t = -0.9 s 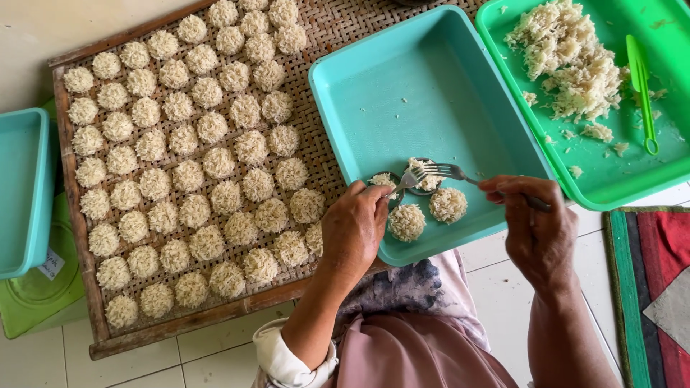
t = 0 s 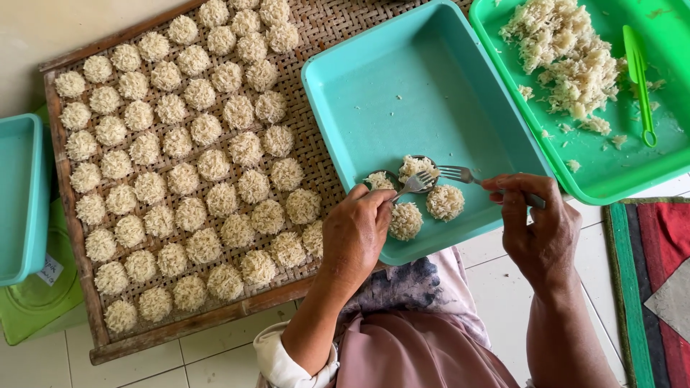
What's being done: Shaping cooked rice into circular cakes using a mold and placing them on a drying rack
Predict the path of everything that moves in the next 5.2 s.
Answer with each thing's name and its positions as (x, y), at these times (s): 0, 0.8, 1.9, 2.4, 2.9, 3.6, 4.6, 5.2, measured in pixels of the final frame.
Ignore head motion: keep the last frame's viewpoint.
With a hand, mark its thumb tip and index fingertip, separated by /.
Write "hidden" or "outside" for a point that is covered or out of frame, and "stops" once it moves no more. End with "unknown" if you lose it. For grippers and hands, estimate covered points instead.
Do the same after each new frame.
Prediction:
metal fork: (403, 191) (410, 188) (380, 177) (388, 182) (395, 182) (383, 176) (392, 182) (377, 183)
metal fork: (482, 182) (472, 183) (465, 174) (463, 175) (461, 177) (464, 160) (461, 169) (450, 155)
left hand: (388, 206)/(387, 195) (394, 202)/(394, 189) (366, 196)/(367, 184) (374, 199)/(373, 183) (380, 196)/(380, 184) (369, 196)/(369, 182) (378, 194)/(377, 183) (366, 198)/(365, 187)
right hand: (509, 186)/(510, 181) (492, 193)/(496, 188) (496, 181)/(491, 181) (492, 186)/(493, 183) (492, 188)/(490, 187) (502, 160)/(501, 157) (496, 175)/(493, 173) (487, 152)/(485, 148)

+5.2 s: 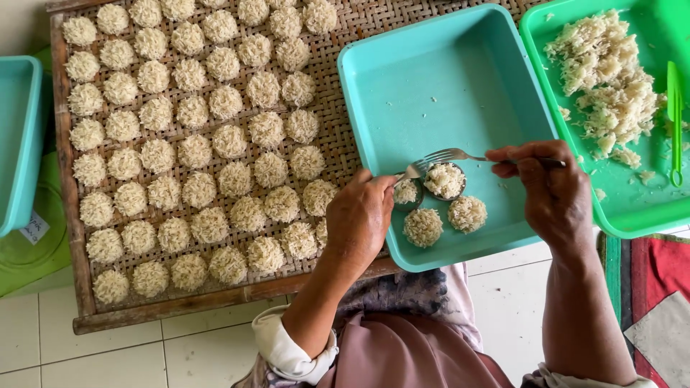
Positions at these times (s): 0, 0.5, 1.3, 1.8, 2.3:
metal fork: (402, 178) (411, 185) (413, 184) (415, 181) (420, 181)
metal fork: (483, 158) (496, 183) (504, 180) (501, 172) (505, 176)
left hand: (389, 192)/(389, 181) (396, 197)/(395, 186) (397, 196)/(398, 185) (400, 195)/(399, 183) (408, 192)/(406, 180)
right hand: (523, 161)/(521, 156) (544, 184)/(546, 180) (551, 183)/(554, 179) (537, 177)/(542, 176) (542, 184)/(545, 185)

